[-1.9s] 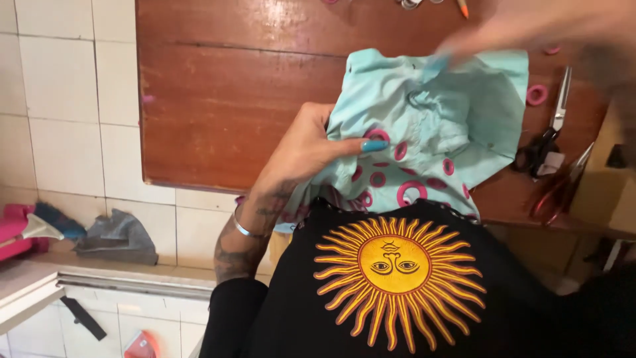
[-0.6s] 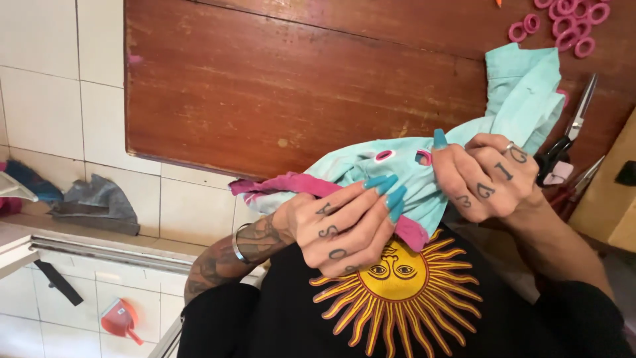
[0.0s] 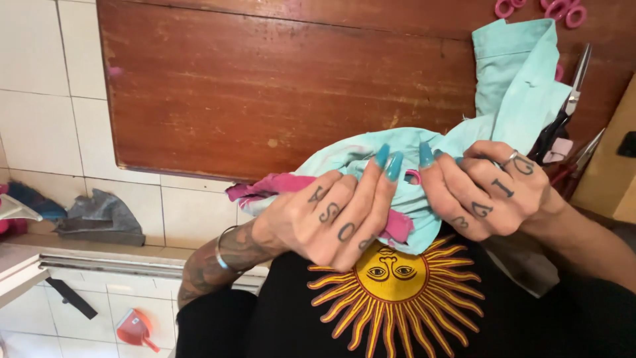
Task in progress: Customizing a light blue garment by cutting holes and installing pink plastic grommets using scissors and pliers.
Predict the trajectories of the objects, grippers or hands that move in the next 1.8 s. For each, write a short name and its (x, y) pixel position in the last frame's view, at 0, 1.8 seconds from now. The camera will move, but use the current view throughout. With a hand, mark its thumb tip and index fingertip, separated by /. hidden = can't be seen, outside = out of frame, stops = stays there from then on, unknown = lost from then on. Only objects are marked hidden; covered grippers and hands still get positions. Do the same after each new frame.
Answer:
right hand: (437, 171)/(431, 168) (426, 189)/(427, 184)

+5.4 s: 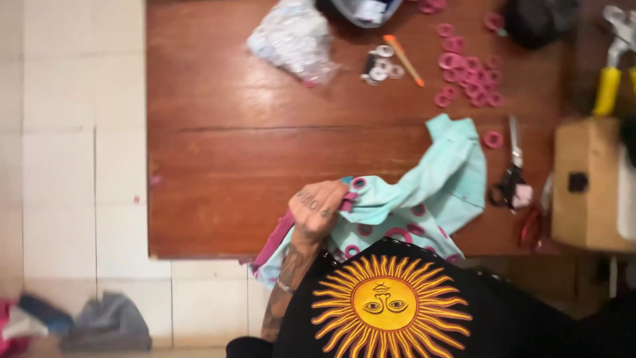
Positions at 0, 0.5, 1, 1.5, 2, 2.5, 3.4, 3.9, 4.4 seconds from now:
light blue garment: (397, 204) (364, 203) (355, 191) (357, 195) (360, 202) (360, 203) (362, 202) (368, 204) (370, 207)
clear plastic bag of white rings: hidden hidden (211, 13) (213, 26) (217, 30) (203, 18) (203, 18) (210, 21) (209, 17)
left hand: (344, 197)/(349, 189) (323, 200)/(329, 190) (320, 185)/(324, 185) (320, 189)/(325, 188) (321, 192)/(327, 192) (320, 193)/(327, 191) (326, 194)/(332, 192) (331, 199)/(333, 192) (331, 200)/(335, 193)

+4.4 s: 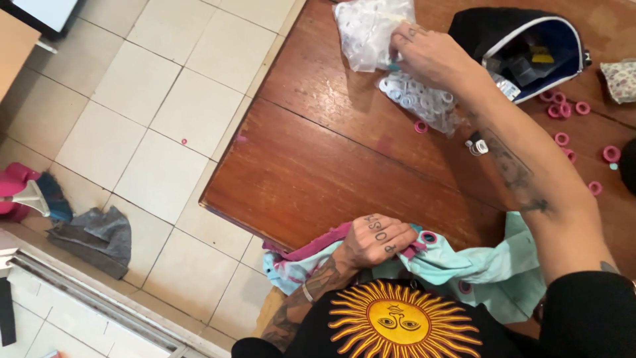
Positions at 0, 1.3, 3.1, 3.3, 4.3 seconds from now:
light blue garment: (447, 264) (455, 262) (480, 284) (485, 278) (490, 279)
white plastic grommet ring: hidden (489, 151) (454, 306) (460, 305) (462, 309)
left hand: (412, 239)/(416, 234) (417, 242)/(421, 233) (403, 291)/(399, 272) (451, 319)/(449, 309) (462, 308)/(459, 296)
right hand: (396, 62)/(397, 52) (456, 142)/(455, 139) (458, 310)/(458, 294) (453, 314)/(454, 290) (478, 293)/(467, 295)

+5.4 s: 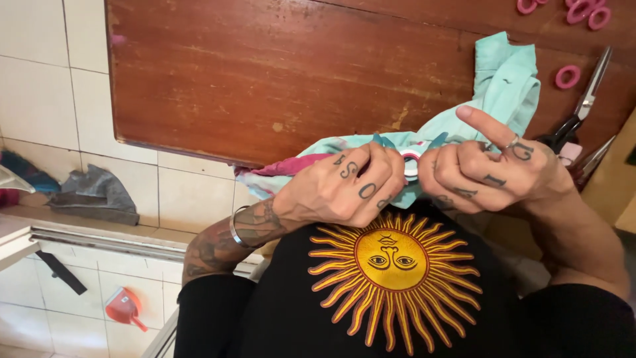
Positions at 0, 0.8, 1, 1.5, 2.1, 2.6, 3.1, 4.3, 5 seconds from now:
light blue garment: (432, 139) (444, 131) (440, 129) (448, 144) (455, 147) (431, 150) (421, 142) (396, 144) (393, 151)
red-handled pliers: (588, 164) (588, 164) (588, 164) (588, 164) (588, 164) (558, 203) (587, 190) (482, 91) (438, 109)
white plastic grommet ring: (410, 165) (408, 175) (408, 169) (403, 124) (400, 114) (382, 120) (385, 134) (372, 129) (376, 142)
left hand: (393, 164)/(390, 153) (395, 179)/(404, 155) (396, 176)/(403, 151) (398, 107)/(398, 112) (397, 112)/(391, 103) (376, 118)/(376, 110) (372, 141)/(378, 123) (349, 137)/(373, 123) (359, 135)/(365, 126)
right hand: (435, 162)/(439, 152) (430, 140)/(420, 144) (413, 151)/(414, 146) (554, 147)/(601, 145) (600, 216)/(616, 210) (528, 211)/(553, 215) (583, 200)/(558, 181) (489, 58)/(503, 30) (453, 71)/(465, 80)

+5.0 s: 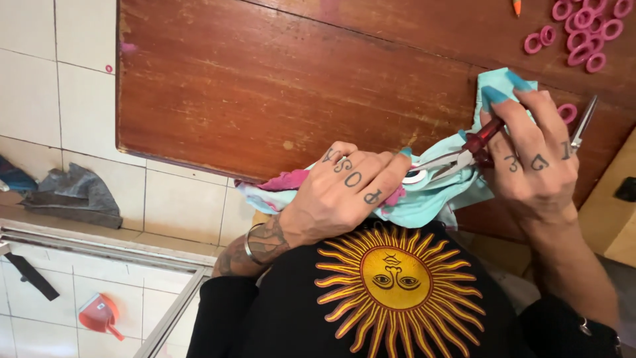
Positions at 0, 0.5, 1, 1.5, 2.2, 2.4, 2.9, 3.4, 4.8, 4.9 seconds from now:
light blue garment: (432, 189) (424, 191) (426, 186) (450, 157) (449, 169) (455, 168) (452, 170) (444, 176) (311, 124) (336, 139)
red-handled pliers: (473, 149) (475, 159) (476, 165) (473, 213) (456, 217) (455, 216) (454, 212) (494, 205) (594, 115) (568, 133)
white plastic grommet ring: (415, 178) (412, 185) (412, 195) (415, 157) (410, 170) (413, 170) (411, 172) (400, 163) hidden hidden
left hand: (399, 171)/(404, 161) (389, 184)/(406, 167) (389, 205)/(403, 182) (408, 178)/(405, 159) (400, 182)/(400, 169) (404, 189)/(403, 170) (403, 190)/(403, 170) (392, 173)/(391, 159) (302, 12)/outside (311, 47)/(312, 19)
right hand: (487, 113)/(495, 121) (480, 133)/(494, 137) (464, 148)/(492, 135) (475, 237)/(469, 230) (455, 238)/(455, 220) (453, 242)/(445, 215) (452, 236)/(455, 225) (483, 205)/(488, 197) (601, 143)/(617, 145) (569, 157)/(585, 159)

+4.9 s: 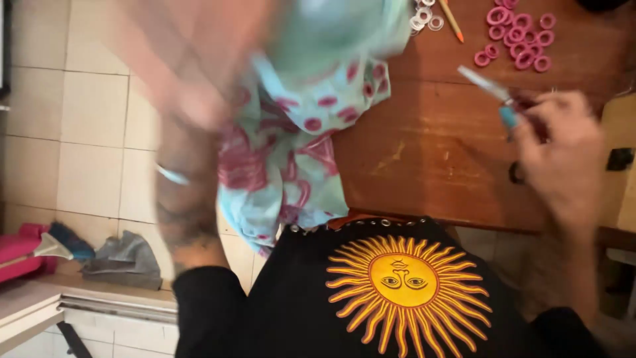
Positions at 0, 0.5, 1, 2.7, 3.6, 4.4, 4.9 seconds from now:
light blue garment: (303, 114) (311, 95) (338, 94) (395, 130) (355, 175) (339, 179) (335, 175)
red-handled pliers: (517, 105) (474, 138) (475, 131) stops
white plastic grommet ring: hidden (379, 115) (403, 110) hidden hidden hidden hidden
left hand: (272, 49)/(270, 33) (369, 122)/(373, 115) (394, 112)/(401, 103) (382, 63)/(374, 72) (376, 163)/(371, 161) (378, 167)/(360, 164) (386, 167)/(365, 162)
right hand: (512, 116)/(527, 116) (451, 133)/(467, 130) (400, 122)/(396, 142) unknown

